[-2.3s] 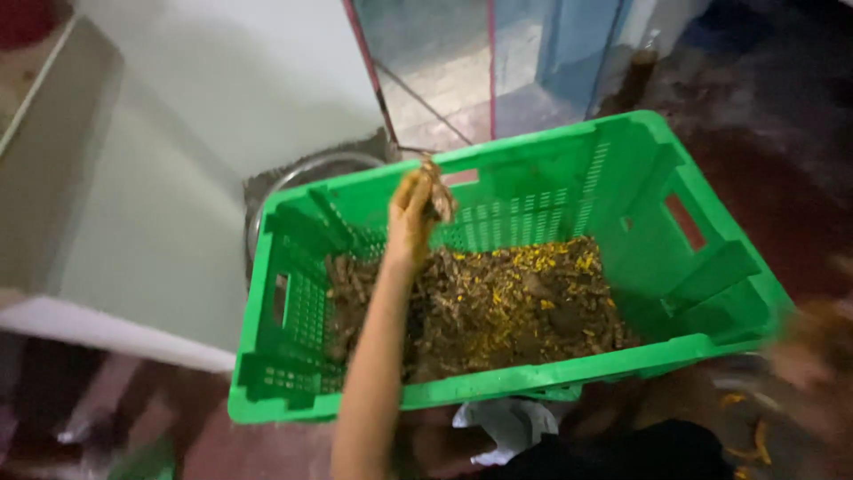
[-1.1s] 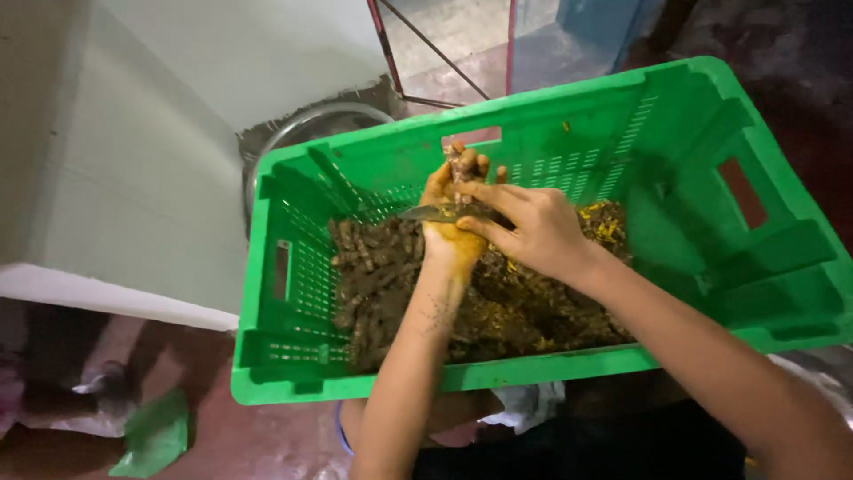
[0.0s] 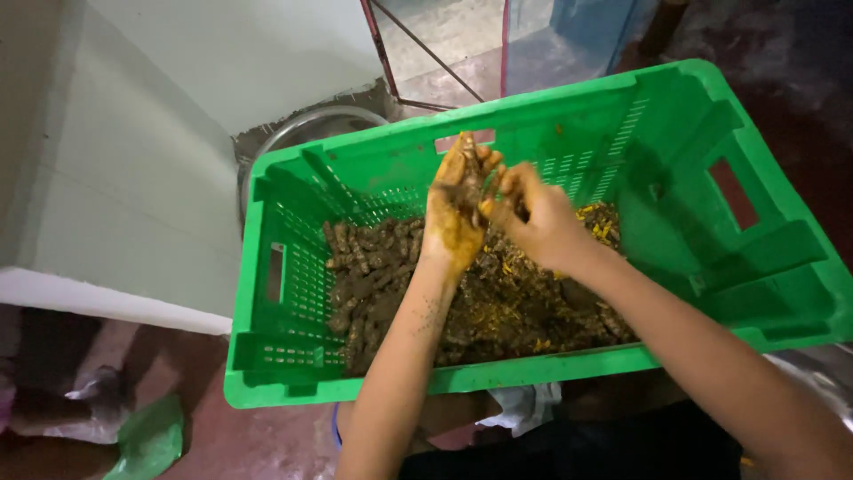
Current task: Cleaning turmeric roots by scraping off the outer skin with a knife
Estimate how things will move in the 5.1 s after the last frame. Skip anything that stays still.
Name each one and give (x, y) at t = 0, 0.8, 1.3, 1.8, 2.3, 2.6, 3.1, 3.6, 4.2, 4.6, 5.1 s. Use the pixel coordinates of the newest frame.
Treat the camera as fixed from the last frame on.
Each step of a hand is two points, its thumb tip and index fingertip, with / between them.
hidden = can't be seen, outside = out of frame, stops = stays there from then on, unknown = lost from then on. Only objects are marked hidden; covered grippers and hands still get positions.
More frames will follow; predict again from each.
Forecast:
turmeric root: (471, 173) (483, 183) (473, 191) (458, 187) (457, 193) (457, 191) (455, 191) (464, 197) stops
small dark-bladed knife: (482, 203) (502, 193) (486, 188) (472, 237) (467, 251) (465, 246) (466, 234) (476, 187) (486, 188) stops
left hand: (461, 153)/(469, 131) (472, 169)/(471, 139) (459, 164)/(476, 140) (446, 163)/(467, 128) (446, 163)/(462, 138) (440, 163)/(460, 136) (439, 169)/(461, 140) (445, 169)/(471, 140) (459, 164)/(485, 141) (466, 167)/(487, 145) (460, 170)/(480, 147)
right hand: (490, 207)/(507, 189) (477, 211)/(486, 216) (490, 204)/(494, 202) (476, 249)/(496, 206) (471, 263)/(502, 232) (466, 253)/(492, 227) (468, 240)/(491, 219) (476, 207)/(497, 181) (488, 201)/(509, 182) (487, 197)/(506, 182) (479, 195)/(498, 177)

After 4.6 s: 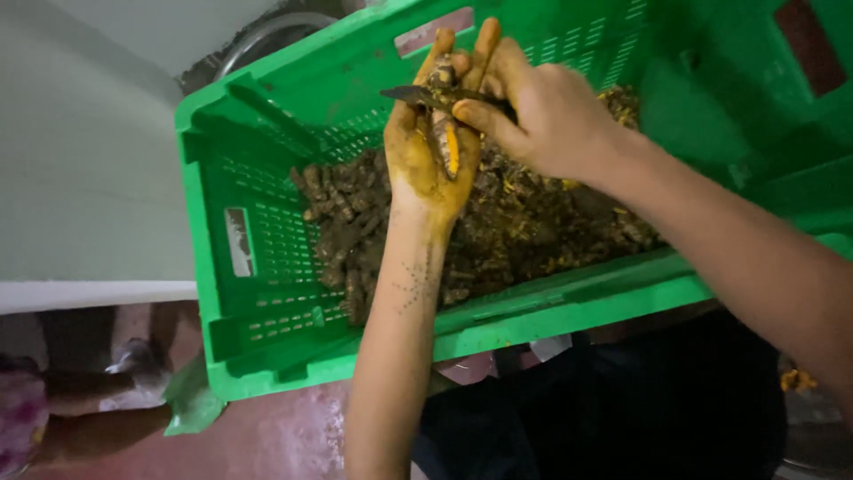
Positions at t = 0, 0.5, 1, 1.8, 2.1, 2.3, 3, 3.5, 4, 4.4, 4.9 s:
turmeric root: (444, 119) (440, 118) (439, 116) (434, 109) (439, 121) (436, 117) (432, 113) (438, 106) (450, 111) (405, 109) (410, 115)
small dark-bladed knife: (456, 100) (456, 102) (443, 142) (459, 88) (458, 99) (461, 89) (445, 124) (465, 106) (488, 86) (432, 159) (437, 173)
left hand: (426, 71)/(452, 31) (421, 76)/(444, 35) (420, 82)/(444, 37) (409, 80)/(427, 43) (419, 82)/(431, 62) (426, 93)/(431, 67) (416, 88)/(431, 55) (421, 79)/(442, 43) (432, 58)/(442, 27) (382, 75)/(381, 33) (394, 73)/(394, 47)
right hand: (461, 110)/(486, 83) (451, 108)/(474, 77) (448, 126)/(470, 118) (448, 97)/(482, 83) (448, 103)/(476, 83) (447, 103)/(485, 80) (445, 121)/(452, 111) (479, 56)/(497, 85) (447, 111)/(467, 127) (437, 168)/(459, 134) (440, 186)/(461, 149)

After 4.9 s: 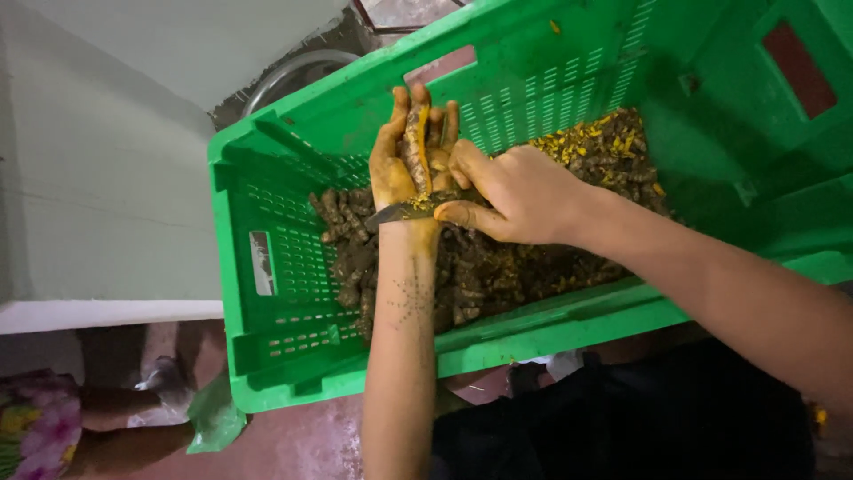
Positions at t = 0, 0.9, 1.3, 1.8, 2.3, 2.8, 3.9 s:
turmeric root: (417, 151) (431, 170) (428, 169) (427, 166) (427, 168) (423, 159) (411, 162)
small dark-bladed knife: (440, 204) (455, 180) (448, 187) (440, 197) (440, 189) (464, 181) (437, 207)
left hand: (402, 114)/(402, 92) (411, 122)/(409, 117) (420, 133)/(410, 127) (419, 136)/(411, 128) (418, 135)/(408, 122) (406, 121)/(404, 112) (391, 106)/(390, 82)
right hand: (442, 216)/(463, 182) (452, 187)/(479, 179) (447, 195)/(473, 183) (443, 206)/(467, 187) (438, 197)/(466, 180) (429, 192)/(455, 180) (444, 220)/(457, 180)

